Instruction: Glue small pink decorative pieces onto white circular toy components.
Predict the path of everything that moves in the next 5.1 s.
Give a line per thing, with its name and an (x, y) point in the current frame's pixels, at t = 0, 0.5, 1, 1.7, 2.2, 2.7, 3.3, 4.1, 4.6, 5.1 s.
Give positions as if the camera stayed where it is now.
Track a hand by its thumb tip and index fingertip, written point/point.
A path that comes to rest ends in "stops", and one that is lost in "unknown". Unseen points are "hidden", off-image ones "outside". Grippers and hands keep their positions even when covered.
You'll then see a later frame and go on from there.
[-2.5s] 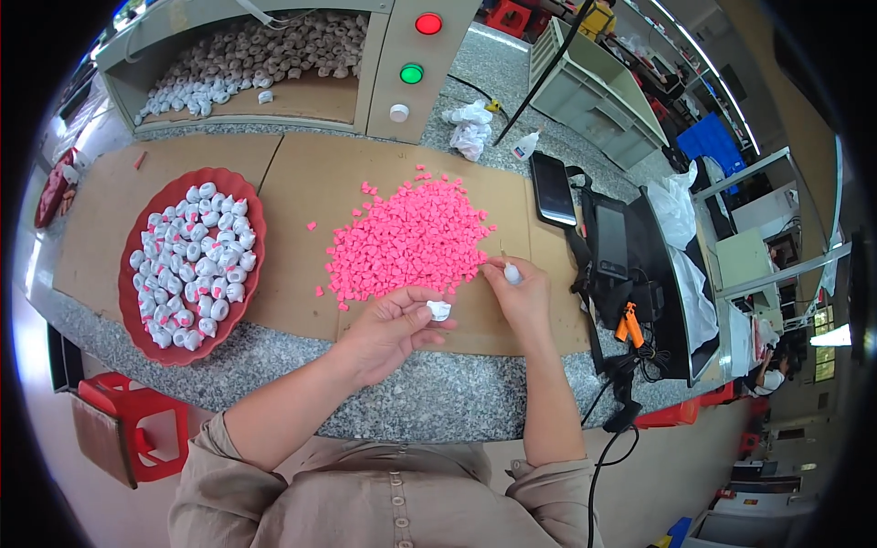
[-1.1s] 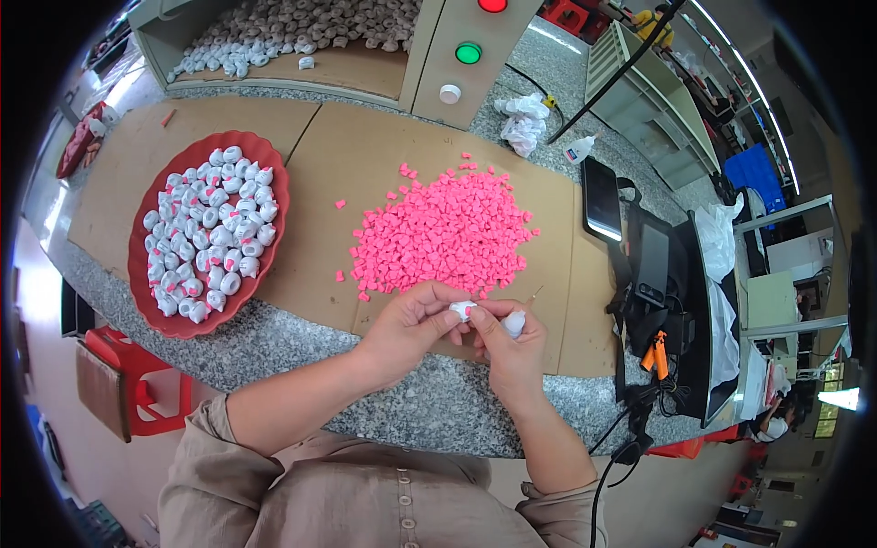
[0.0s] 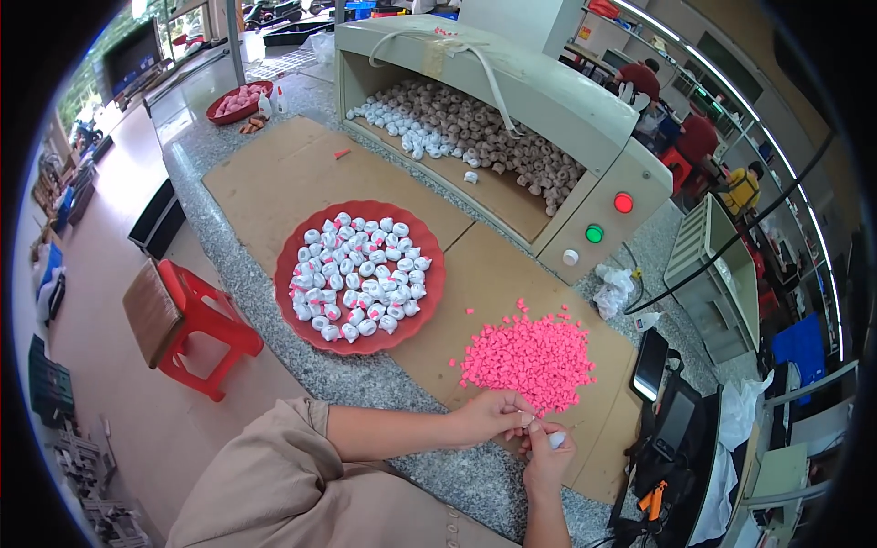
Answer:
small translucent glue bottle: (556, 440) (563, 440) (558, 453) (551, 449) (559, 447) (576, 440) (559, 430) (585, 445) (572, 460) (571, 460)
white round toy component: (526, 418) (411, 252) hidden hidden hidden hidden hidden hidden hidden hidden
white round toy component: hidden hidden hidden hidden hidden hidden (430, 439) (515, 413) (517, 427) (516, 427)
left hand: (529, 415)/(533, 416) (411, 259)/(413, 242) (501, 172)/(486, 152) (503, 171)/(505, 159) (510, 174)/(507, 184) (492, 464)/(504, 450) (437, 454)/(451, 430) (515, 410)/(529, 408) (512, 425)/(526, 420) (510, 423)/(524, 419)
right hand: (537, 423)/(536, 424) (553, 423)/(550, 425) (540, 436)/(538, 435) (533, 433)/(532, 430) (540, 436)/(537, 437) (562, 422)/(560, 425) (566, 423)/(566, 415) (591, 446)/(600, 433) (567, 460)/(585, 450) (563, 459)/(581, 448)

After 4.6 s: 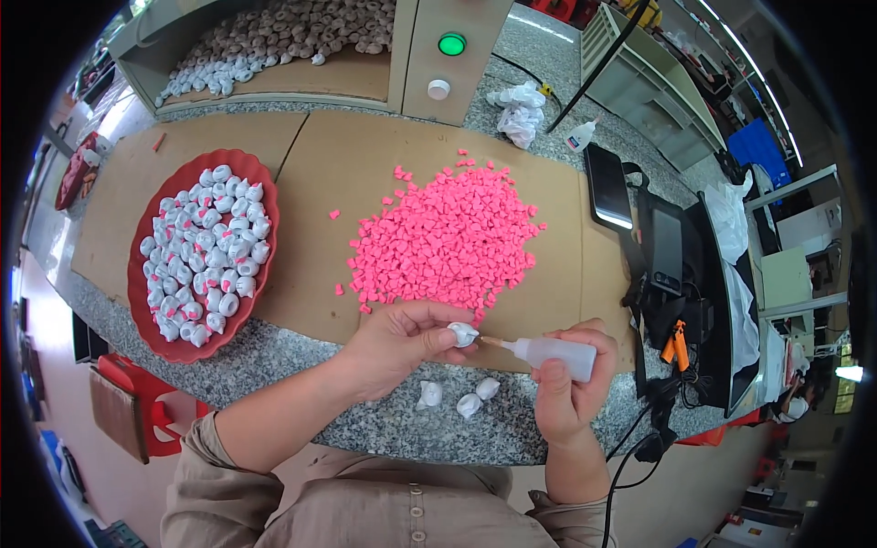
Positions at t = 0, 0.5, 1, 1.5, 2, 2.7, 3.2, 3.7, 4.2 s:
small translucent glue bottle: (558, 358) (556, 358) (557, 357) (551, 360) (543, 376) (549, 370) (552, 369) (588, 325) (531, 337)
white round toy component: (463, 334) (461, 335) (460, 335) (459, 335) (459, 331) (459, 334) (458, 333) (455, 329) (410, 273)
right hand: (550, 362)/(569, 334) (543, 362)/(564, 335) (544, 359)/(564, 334) (535, 361)/(560, 338) (507, 382)/(551, 354) (521, 371)/(555, 345) (524, 369)/(557, 345) (573, 335)/(589, 313) (507, 327)/(507, 308)

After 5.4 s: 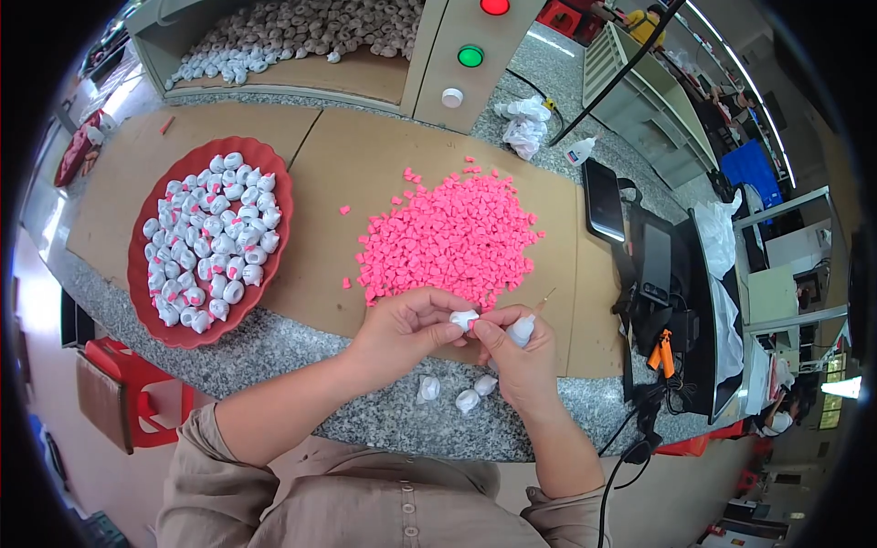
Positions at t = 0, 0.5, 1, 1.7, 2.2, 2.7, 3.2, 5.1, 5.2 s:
small translucent glue bottle: (521, 330) (514, 332) (513, 334) (512, 331) (511, 330) (511, 313) (588, 309) (562, 344) (562, 345)
white round toy component: (429, 389) (429, 389) (429, 389) (429, 389) (429, 389) (429, 389) (483, 315) (475, 329) (475, 329)
left hand: (457, 328)/(468, 310) (454, 332)/(468, 317) (458, 329)/(467, 317) (463, 320)/(472, 314) (454, 316)/(462, 304) (348, 328)/(337, 305) (475, 333)/(486, 310) (468, 326)/(481, 315) (468, 326)/(481, 315)
right hand: (481, 326)/(484, 321) (477, 330)/(476, 318) (475, 331)/(474, 323) (474, 325)/(479, 321) (478, 322)/(481, 315) (514, 304)/(512, 287) (583, 311)/(589, 293) (558, 342)/(572, 324) (556, 343)/(570, 325)

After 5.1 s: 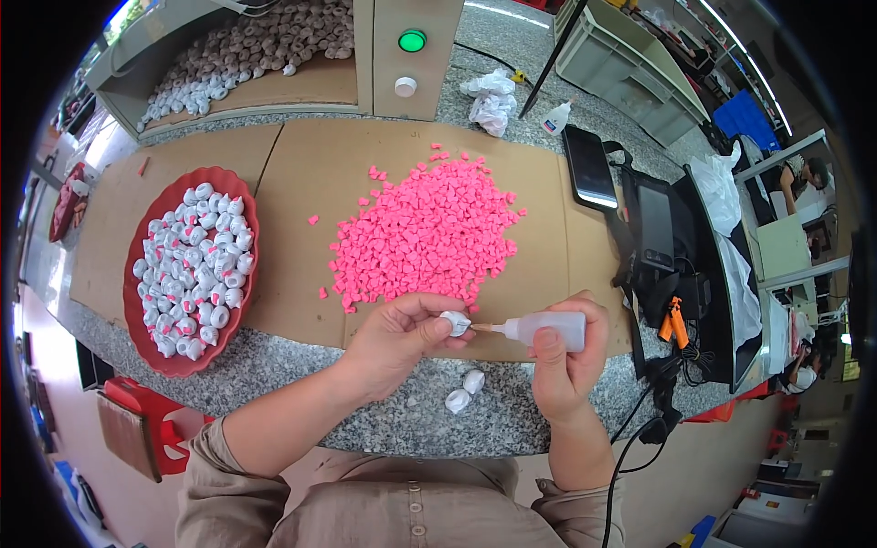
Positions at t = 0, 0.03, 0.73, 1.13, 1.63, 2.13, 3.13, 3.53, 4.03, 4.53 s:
small translucent glue bottle: (550, 330) (549, 332) (538, 351) (548, 340) (553, 337) (572, 282) (504, 321) (488, 343) (489, 322) (489, 346)
white round toy component: (455, 323) (455, 323) (453, 318) (453, 319) (449, 315) (444, 310) (430, 291) (454, 318) (455, 318) (449, 312)
small pink decorative piece: hidden hidden hidden hidden hidden hidden (487, 304) (465, 330) (463, 323) hidden
right hand: (543, 329)/(559, 307) (542, 331)/(558, 308) (510, 353)/(546, 327) (529, 339)/(559, 318) (536, 334)/(563, 312) (568, 277)/(578, 265) (492, 312)/(494, 304) (474, 337)/(475, 326) (469, 324)/(472, 314) (458, 316)/(463, 310)

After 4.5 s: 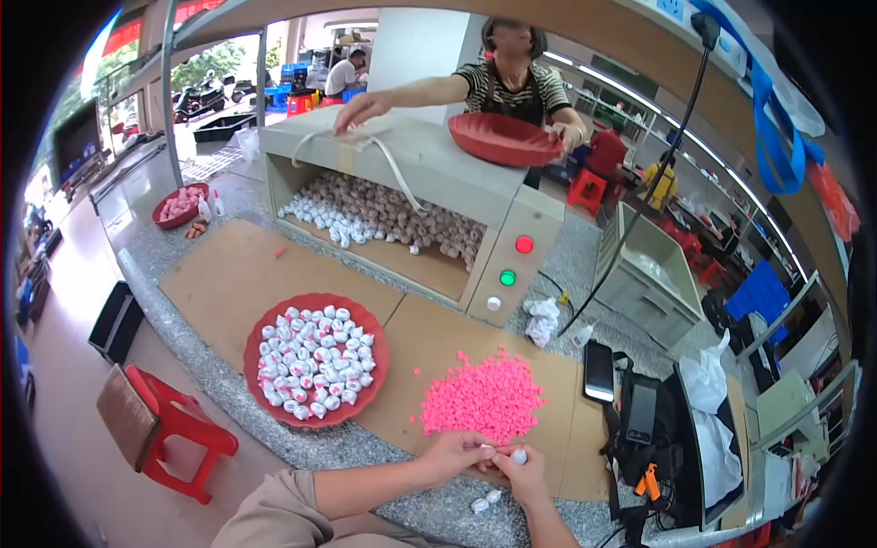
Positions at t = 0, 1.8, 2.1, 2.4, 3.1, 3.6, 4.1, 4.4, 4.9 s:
small translucent glue bottle: (519, 456) (558, 436) stops
red scalloped tray of white components: (315, 360) (315, 360) (321, 355) (317, 363) (296, 347) (360, 108) (457, 51) (457, 51) hidden
empty red scalloped tray with gold emblem: (504, 140) (504, 140) (504, 140) (504, 140) (504, 140) (504, 140) (486, 144) (475, 149) (319, 332)
white round toy component: (488, 449) (299, 319) (301, 337) hidden hidden hidden hidden hidden hidden
left hand: (491, 451)/(496, 448) (307, 319)/(312, 308) (308, 351)/(312, 338) (315, 381)/(319, 374) (244, 391)/(263, 373) (279, 130)/(299, 130) (394, 72)/(393, 85) (412, 129)/(409, 156) (254, 357)/(266, 353)
right hand: (493, 453)/(496, 451) (432, 254)/(437, 239) (386, 348)/(393, 343) (381, 369)/(376, 362) (361, 361)/(352, 356) (455, 104)/(438, 127) (501, 167)/(513, 152) (491, 196)/(503, 185) (579, 429)/(588, 412)

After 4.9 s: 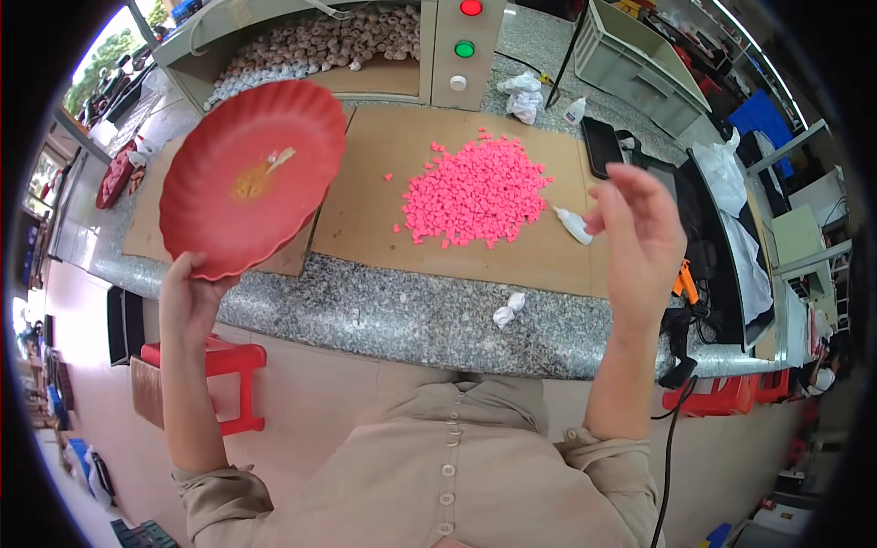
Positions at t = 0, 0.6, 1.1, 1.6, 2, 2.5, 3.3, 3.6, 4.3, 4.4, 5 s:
small translucent glue bottle: (574, 225) (574, 225) (587, 214) (625, 216) (603, 228) (589, 240) (582, 242) (581, 244) stops
empty red scalloped tray with gold emblem: (254, 179) (279, 197) stops
white round toy component: (503, 316) (503, 316) (503, 313) (510, 226) (506, 240) stops
left hand: (197, 245)/(208, 233) (225, 271)/(220, 267) (504, 327)/(494, 305) (514, 237)/(520, 214) (504, 249)/(513, 229) (510, 257)/(519, 238) stops
right hand: (606, 194)/(612, 170) (615, 264)/(615, 256) (588, 219)/(588, 206) (648, 207)/(628, 205) (628, 225)/(612, 216) (596, 244)/(606, 230) (585, 249)/(594, 233) (582, 251)/(592, 236) (572, 260)/(590, 242) stops

